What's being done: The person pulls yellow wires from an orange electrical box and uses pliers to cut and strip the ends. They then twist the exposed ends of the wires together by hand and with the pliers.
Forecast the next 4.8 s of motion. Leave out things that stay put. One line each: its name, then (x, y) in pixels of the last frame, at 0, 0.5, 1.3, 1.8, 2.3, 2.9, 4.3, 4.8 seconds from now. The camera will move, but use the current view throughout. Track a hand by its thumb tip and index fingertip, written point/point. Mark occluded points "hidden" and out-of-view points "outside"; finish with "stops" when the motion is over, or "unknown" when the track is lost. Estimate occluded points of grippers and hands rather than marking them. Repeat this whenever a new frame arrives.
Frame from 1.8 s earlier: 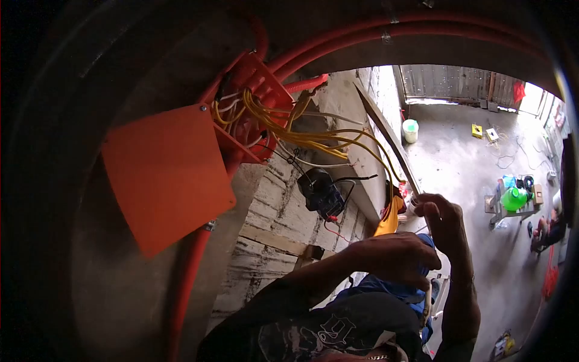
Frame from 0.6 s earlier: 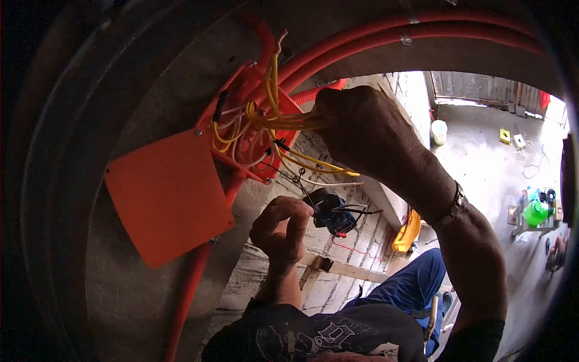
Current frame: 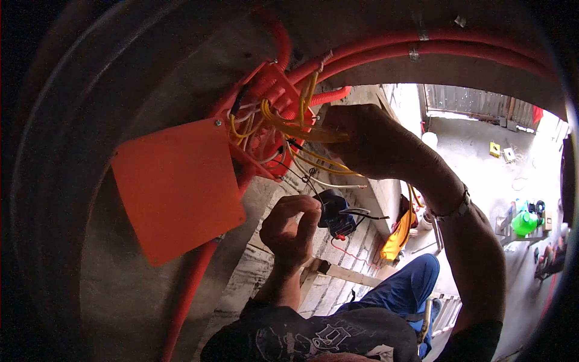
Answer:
bundle of yellow wires: (312, 135) (312, 131) (316, 103) (331, 123) (352, 148) (343, 163) (317, 168) (315, 164)
left hand: (313, 208)/(309, 204) (317, 214)/(313, 206) (328, 227)/(323, 214) (332, 190)/(323, 152) (330, 177)/(348, 147) (319, 173)/(351, 144) (269, 183)/(298, 157) (281, 190)/(302, 174)
right hand: (330, 145)/(335, 139) (326, 144)/(328, 129) (316, 113)/(338, 106) (342, 144)/(354, 134) (411, 205)/(402, 199) (380, 250)/(379, 238) (349, 270)/(355, 248) (347, 275)/(352, 241)

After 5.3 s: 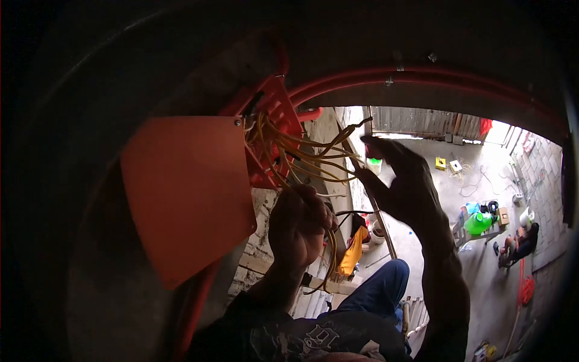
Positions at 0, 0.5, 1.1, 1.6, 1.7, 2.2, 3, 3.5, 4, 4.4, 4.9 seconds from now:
bundle of yellow wires: (297, 176) (307, 172) (308, 181) (310, 190) (312, 191) (320, 190) (329, 190) (330, 191) (332, 194) (339, 191) (342, 192)
left hand: (289, 197)/(312, 191) (293, 198)/(314, 185) (287, 195)/(314, 182) (297, 195)/(318, 182) (302, 197)/(320, 182) (339, 207)/(324, 176) (347, 241)/(354, 235) (340, 261)/(348, 254) (340, 265)/(346, 257) (343, 266)/(347, 249) (351, 268)/(354, 262)
right hand: (360, 173)/(367, 140) (360, 179)/(361, 168) (389, 206)/(389, 202) (372, 248)/(369, 244) (358, 265)/(362, 245) (346, 257)/(354, 244) (393, 231)/(391, 219) (401, 228)/(398, 229) (404, 222)/(400, 218) (402, 225)/(399, 209) (402, 229)/(399, 223)

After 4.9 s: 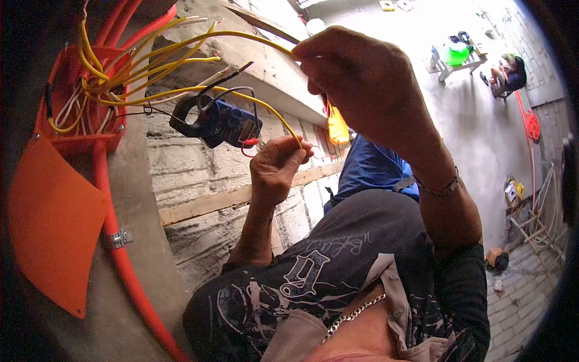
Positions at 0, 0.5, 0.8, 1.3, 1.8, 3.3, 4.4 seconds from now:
bundle of yellow wires: (204, 72) (202, 60) (195, 60) (176, 75) (167, 70) (139, 87) (139, 80)
left hand: (302, 149)/(302, 140) (293, 150)/(295, 129) (280, 154)/(297, 132) (304, 152)/(305, 139) (351, 184)/(366, 165) (187, 124)/(157, 106) (129, 112)/(160, 64)
right hand: (311, 63)/(302, 56) (316, 69)/(301, 64) (313, 74)/(300, 70) (295, 79)/(288, 68) (321, 108)/(291, 79) (260, 167)/(216, 113) (239, 75)/(214, 68)

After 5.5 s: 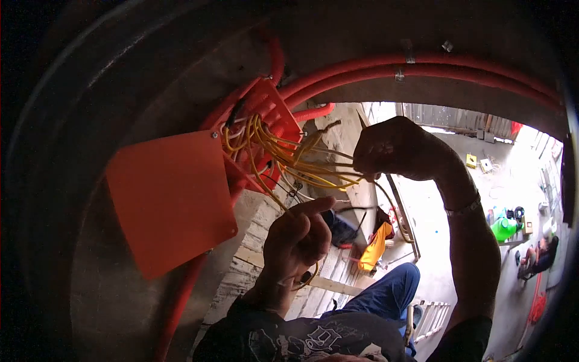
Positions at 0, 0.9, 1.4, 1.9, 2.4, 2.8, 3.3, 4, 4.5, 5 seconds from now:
bundle of yellow wires: (299, 170) (292, 189) (292, 192) (300, 193) (301, 185) (304, 178) (292, 179) (316, 180) (324, 173) (331, 182)
left hand: (298, 216)/(328, 196) (303, 213)/(312, 196) (300, 208)/(312, 196) (290, 199)/(313, 188) (315, 220)/(314, 207) (321, 208)/(326, 185) (314, 201)/(314, 182) (318, 187)/(317, 174) (320, 180)/(321, 167) (325, 182)/(329, 173)
right hand: (358, 171)/(361, 167) (326, 237)/(317, 221) (333, 234)/(317, 207) (329, 230)/(324, 214) (335, 208)/(335, 212) (345, 204)/(349, 207) (320, 163)/(312, 124) (320, 94)/(332, 97) (413, 176)/(395, 157) (428, 193)/(418, 183)

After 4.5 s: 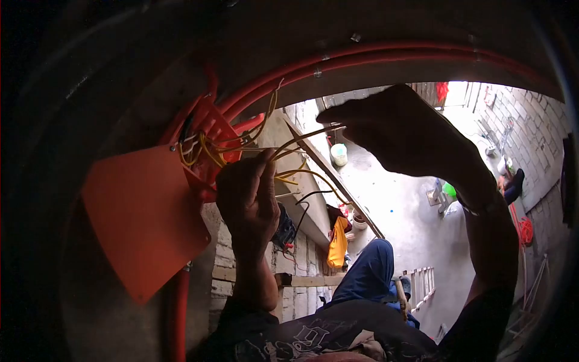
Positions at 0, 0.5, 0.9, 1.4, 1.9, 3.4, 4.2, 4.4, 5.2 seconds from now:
bundle of yellow wires: (274, 155) (282, 160) (273, 152) (277, 145) (280, 147) (323, 160) (280, 150) (276, 154) (272, 151)
pliers with pale handles: (401, 296) (401, 296) (401, 296) (401, 296) (401, 296) (401, 296) (406, 299) (403, 295) (412, 304)
left hand: (271, 166)/(270, 153) (277, 166)/(278, 156) (271, 161)/(269, 146) (272, 155)/(273, 141) (274, 158)/(275, 144) (266, 159)/(265, 145) (272, 156)/(271, 143) (271, 160)/(273, 147) (268, 162)/(268, 146)
right hand: (348, 132)/(329, 123) (365, 139)/(354, 137) (472, 207)/(467, 211) (413, 335)/(411, 324) (440, 288)/(441, 281) (421, 229)/(426, 213) (406, 317)/(401, 311) (404, 310)/(399, 302) (411, 323)/(410, 312)

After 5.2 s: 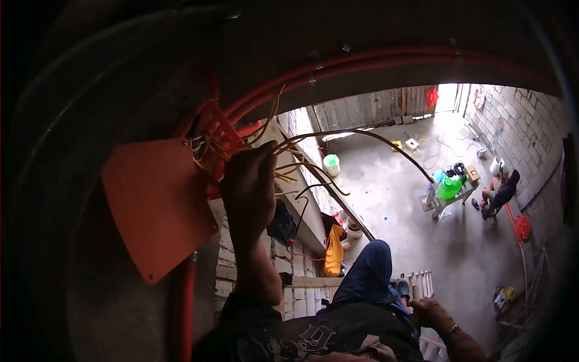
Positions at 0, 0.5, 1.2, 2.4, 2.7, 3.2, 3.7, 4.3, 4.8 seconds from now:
bundle of yellow wires: (276, 148) (277, 150) (269, 139) (277, 147) (278, 147) (285, 145) (295, 155) (279, 146) (281, 152)
pliers with pale handles: (412, 299) (400, 297) (430, 320) (409, 311) (411, 311) (416, 317) (427, 279) (406, 295) (396, 281)
left hand: (272, 157)/(272, 144) (273, 158)/(274, 146) (265, 151)/(263, 140) (274, 155)/(272, 145) (273, 154)/(273, 144) (281, 152)/(283, 141) (287, 168)/(286, 153) (267, 147)/(259, 130) (279, 150)/(276, 138)
right hand: (412, 317)/(410, 306) (401, 309)/(403, 296) (449, 302)/(450, 272) (413, 301)/(413, 302) (412, 326)/(412, 310) (414, 334)/(414, 324) (426, 292)/(418, 291) (405, 297)/(392, 304) (398, 302)/(384, 293)

